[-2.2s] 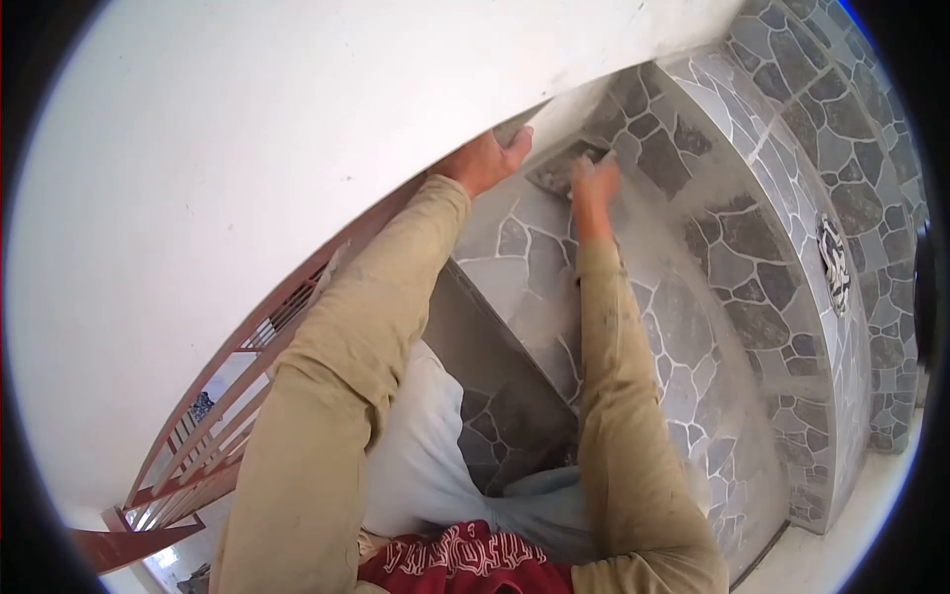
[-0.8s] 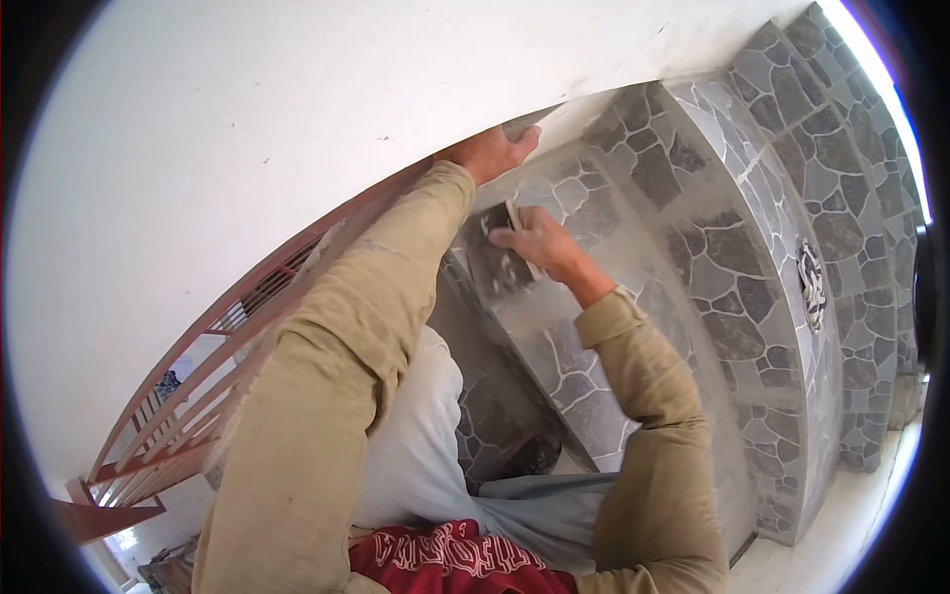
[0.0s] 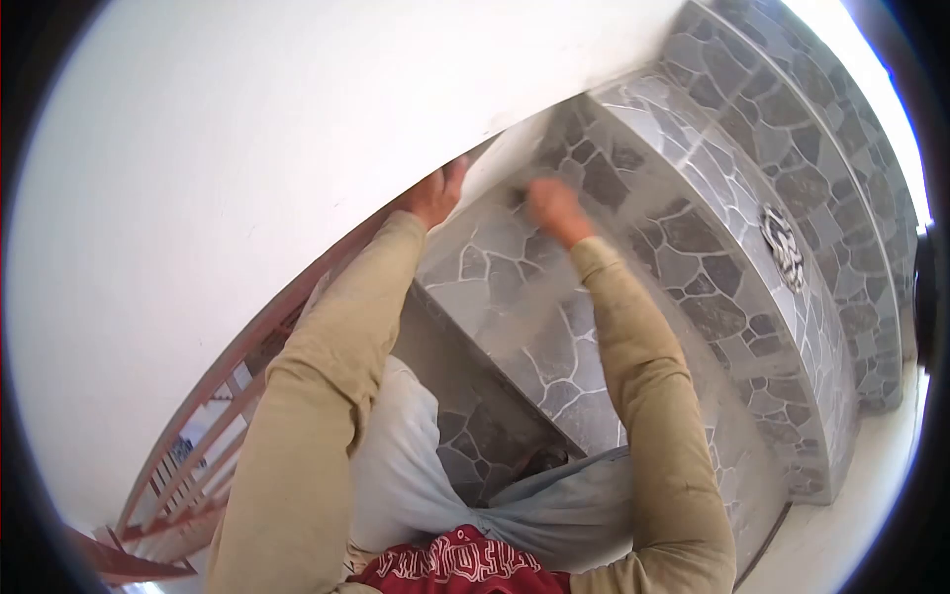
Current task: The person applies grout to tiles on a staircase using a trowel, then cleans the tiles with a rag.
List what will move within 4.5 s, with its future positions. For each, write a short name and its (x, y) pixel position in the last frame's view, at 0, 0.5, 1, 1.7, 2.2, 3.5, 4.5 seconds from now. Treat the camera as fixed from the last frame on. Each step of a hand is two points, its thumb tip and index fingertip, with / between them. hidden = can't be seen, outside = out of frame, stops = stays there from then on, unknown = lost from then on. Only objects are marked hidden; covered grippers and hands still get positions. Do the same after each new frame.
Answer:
rectangular metal trowel: (525, 198) hidden hidden (601, 244) (602, 240) (712, 177) (708, 175)
black-and-white patterned rag: (782, 248) (782, 248) (782, 248) (515, 151) (541, 147) (543, 191) (541, 183)
left hand: (466, 167)/(442, 141) (776, 294)/(784, 281) (790, 235)/(796, 216) (539, 180)/(548, 165) (546, 173)/(579, 163) (554, 206)/(556, 189) (543, 201)/(565, 195)
right hand: (522, 203)/(522, 203) (537, 221)/(537, 220) (544, 223)/(537, 216) (609, 255)/(608, 251) (603, 255)/(609, 241) (716, 163)/(719, 187) (712, 164)/(715, 189)

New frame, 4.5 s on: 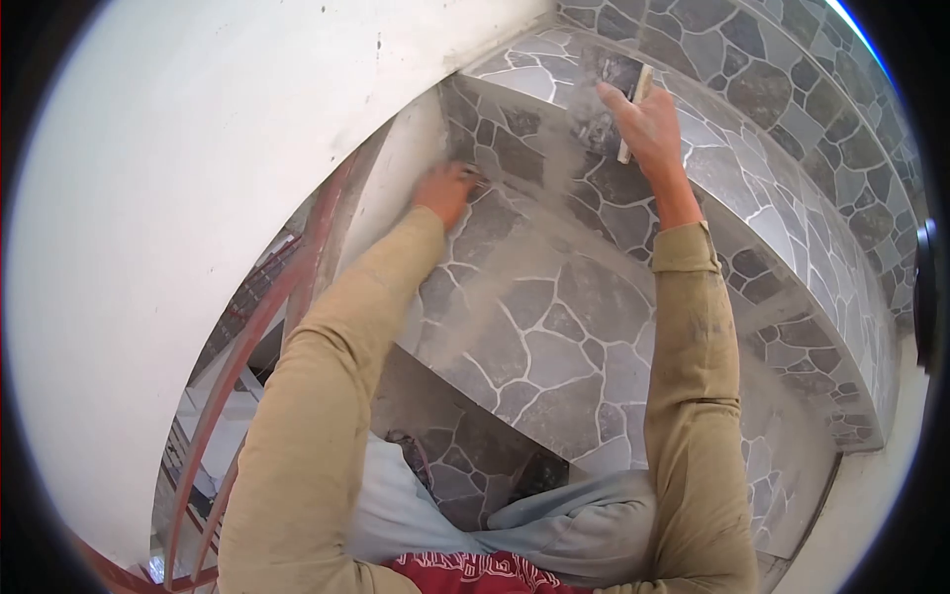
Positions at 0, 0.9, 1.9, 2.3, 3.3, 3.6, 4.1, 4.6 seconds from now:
rectangular metal trowel: (607, 104) (610, 109) (602, 103) (609, 102) (597, 110) (603, 125) (601, 107) (524, 167)
black-and-white patterned rag: (468, 178) (475, 134) (484, 183) (490, 185) (470, 185) (385, 270) (467, 192) (383, 270)
left hand: (461, 196)/(484, 184) (450, 164)/(464, 146) (463, 195)/(483, 179) (462, 197)/(475, 172) (447, 184)/(466, 169) (363, 294)/(378, 266) (434, 204)/(452, 178) (381, 286)/(389, 264)
right hand: (604, 89)/(626, 117) (616, 94)/(615, 109) (610, 93)/(614, 104) (606, 88)/(630, 113) (594, 90)/(627, 120) (609, 97)/(611, 101) (599, 94)/(626, 116) (535, 158)/(536, 147)

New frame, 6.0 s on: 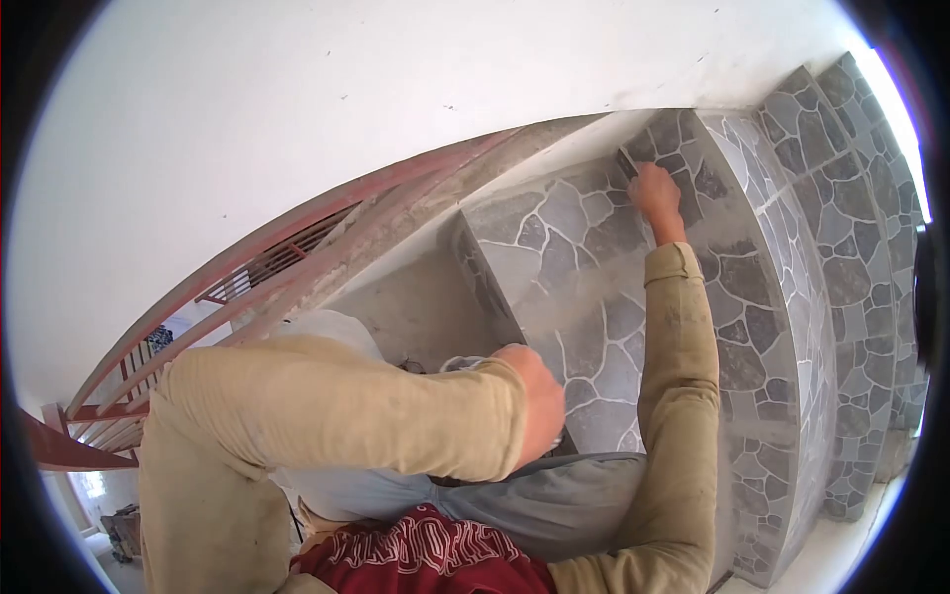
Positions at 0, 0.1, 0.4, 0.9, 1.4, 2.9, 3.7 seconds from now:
rectangular metal trowel: (632, 172) (618, 179) (616, 179) (639, 164) (628, 178) (590, 193) (538, 216)
black-and-white patterned rag: (555, 441) (566, 447) (551, 440) (566, 441) (569, 420) (561, 429) (555, 444)
left hand: (514, 431)/(513, 415) (520, 431)/(524, 413) (515, 424)/(518, 407) (522, 421)/(519, 408) (526, 403)/(524, 391) (527, 415)/(539, 400) (526, 426)/(525, 412)
right hand: (631, 183)/(632, 176) (629, 183)/(629, 176) (630, 185)/(630, 176) (640, 178)/(644, 174) (636, 184)/(637, 176) (604, 198)/(602, 195) (559, 216)/(550, 208)

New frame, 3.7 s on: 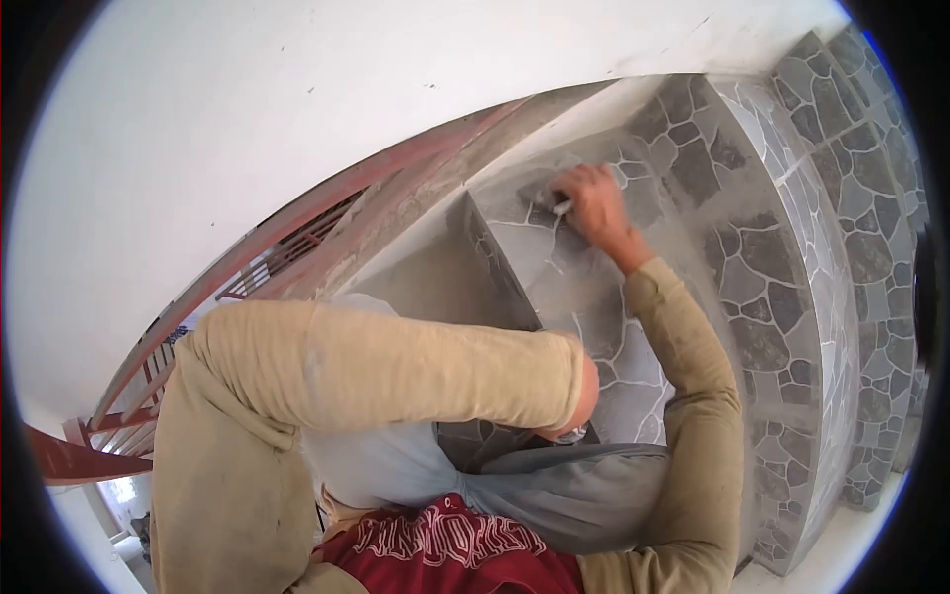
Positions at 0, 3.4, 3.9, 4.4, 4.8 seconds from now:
rectangular metal trowel: (548, 193) (521, 191) (519, 189) (523, 192) (526, 183)
right hand: (570, 192)/(559, 184) (534, 192)/(525, 188) (537, 195)/(513, 175) (538, 195)/(522, 182) (545, 188)/(527, 171)

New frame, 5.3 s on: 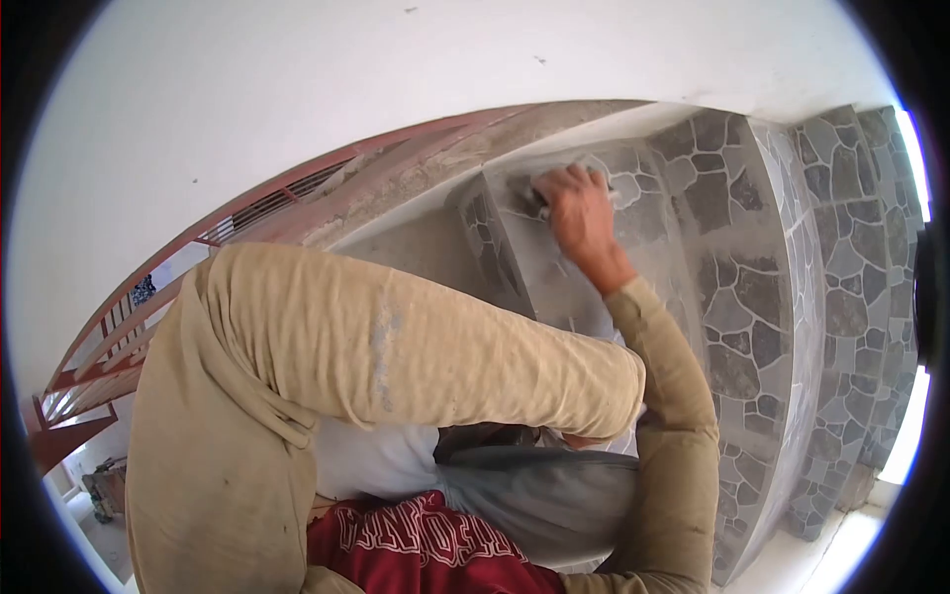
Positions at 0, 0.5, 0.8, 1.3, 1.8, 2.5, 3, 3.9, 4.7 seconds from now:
rectangular metal trowel: (539, 193) (536, 189) (548, 175) (542, 175) (534, 176) (523, 179) (518, 178) (536, 190) (540, 198)
left hand: (544, 412)/(552, 410) (537, 416)/(545, 415) (542, 417)/(551, 415) (528, 410)/(535, 409) (535, 412)/(543, 411) (540, 420)/(548, 420) (529, 417)/(536, 418) (543, 420)/(550, 422) (510, 410)/(514, 411)
right hand: (554, 190)/(545, 180) (550, 193)/(541, 180) (567, 185)/(554, 171) (551, 184)/(543, 169) (546, 185)/(536, 177) (533, 190)/(518, 178) (525, 187)/(518, 180) (508, 206)/(503, 203) (517, 212)/(507, 208)

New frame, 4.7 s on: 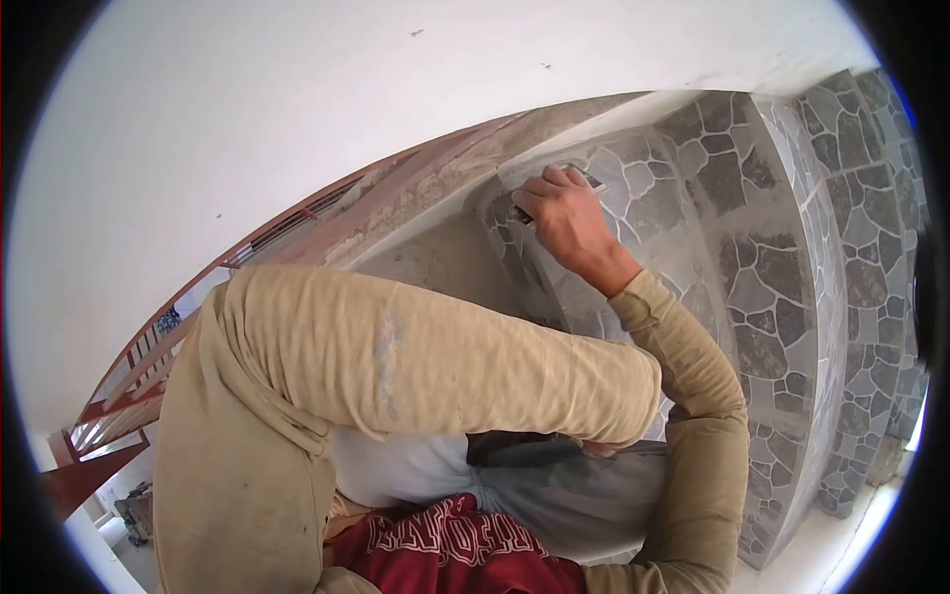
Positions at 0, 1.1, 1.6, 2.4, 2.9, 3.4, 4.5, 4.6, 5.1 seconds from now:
rectangular metal trowel: (557, 196) (649, 188) (600, 164) (604, 173) (580, 174) (576, 168) (601, 177) (603, 177) (583, 174)
black-and-white patterned rag: hidden (612, 445) (623, 419) (637, 385) hidden hidden hidden hidden hidden
left hand: (544, 408)/(548, 408) (585, 423)/(582, 413) (597, 411)/(595, 401) (613, 412)/(621, 398) (593, 462)/(595, 458) (589, 474)/(593, 472) (561, 460)/(560, 462) (566, 459)/(569, 459) (572, 457)/(578, 453)
right hand: (535, 212)/(525, 209) (654, 166)/(655, 168) (633, 148)/(634, 157) (633, 152)/(635, 165) (611, 159)/(613, 178) (606, 159)/(603, 161) (620, 153)/(628, 161) (622, 153)/(630, 161) (604, 151)/(612, 163)

